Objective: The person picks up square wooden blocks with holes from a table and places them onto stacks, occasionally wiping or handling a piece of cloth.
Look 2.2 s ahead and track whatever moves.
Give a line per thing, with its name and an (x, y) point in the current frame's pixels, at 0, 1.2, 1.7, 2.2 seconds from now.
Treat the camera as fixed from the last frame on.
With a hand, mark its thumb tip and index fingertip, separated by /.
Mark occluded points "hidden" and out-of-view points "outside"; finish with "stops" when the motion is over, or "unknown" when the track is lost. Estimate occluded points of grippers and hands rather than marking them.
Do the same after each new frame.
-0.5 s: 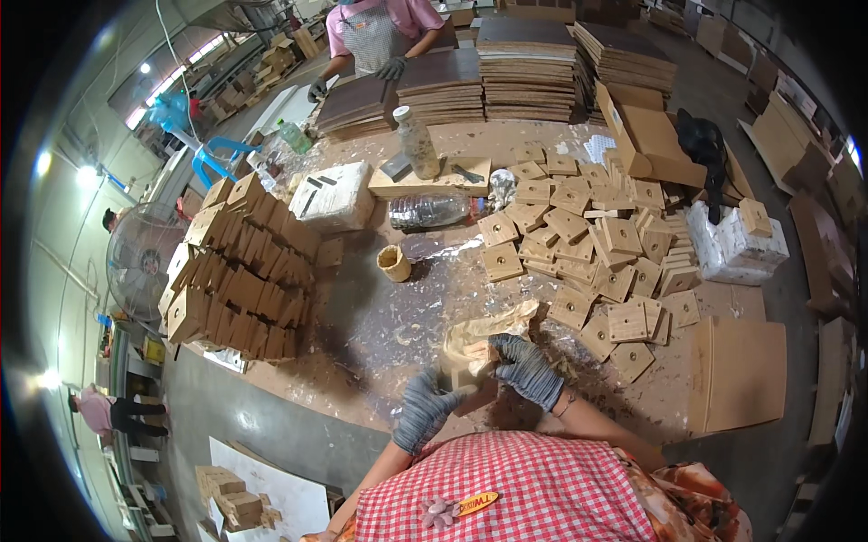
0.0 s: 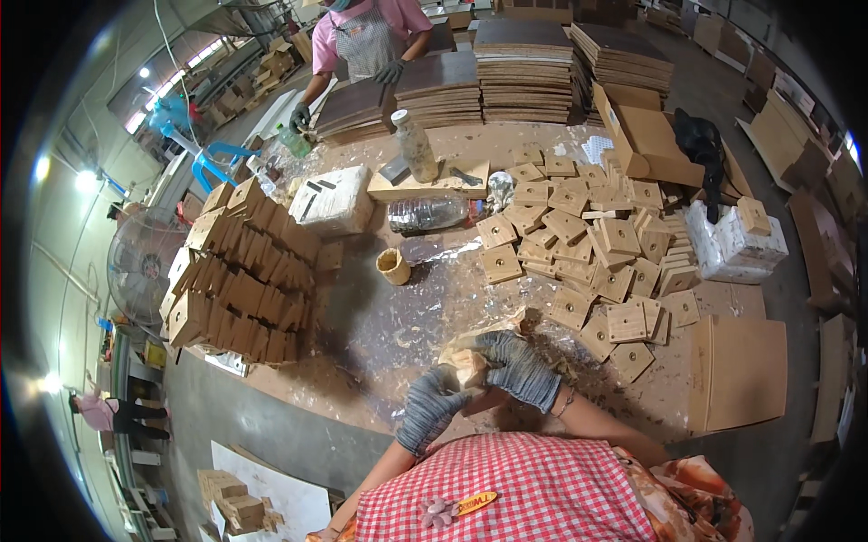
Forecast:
stained beige cloth: (491, 335) (496, 341) (490, 348) (483, 352)
left hand: (474, 394)/(462, 381) (473, 386)/(464, 372) (459, 380)/(451, 373) (467, 388)/(454, 374)
right hand: (472, 380)/(465, 346) (480, 360)/(483, 357) (472, 369)/(478, 363) (471, 369)/(476, 367)

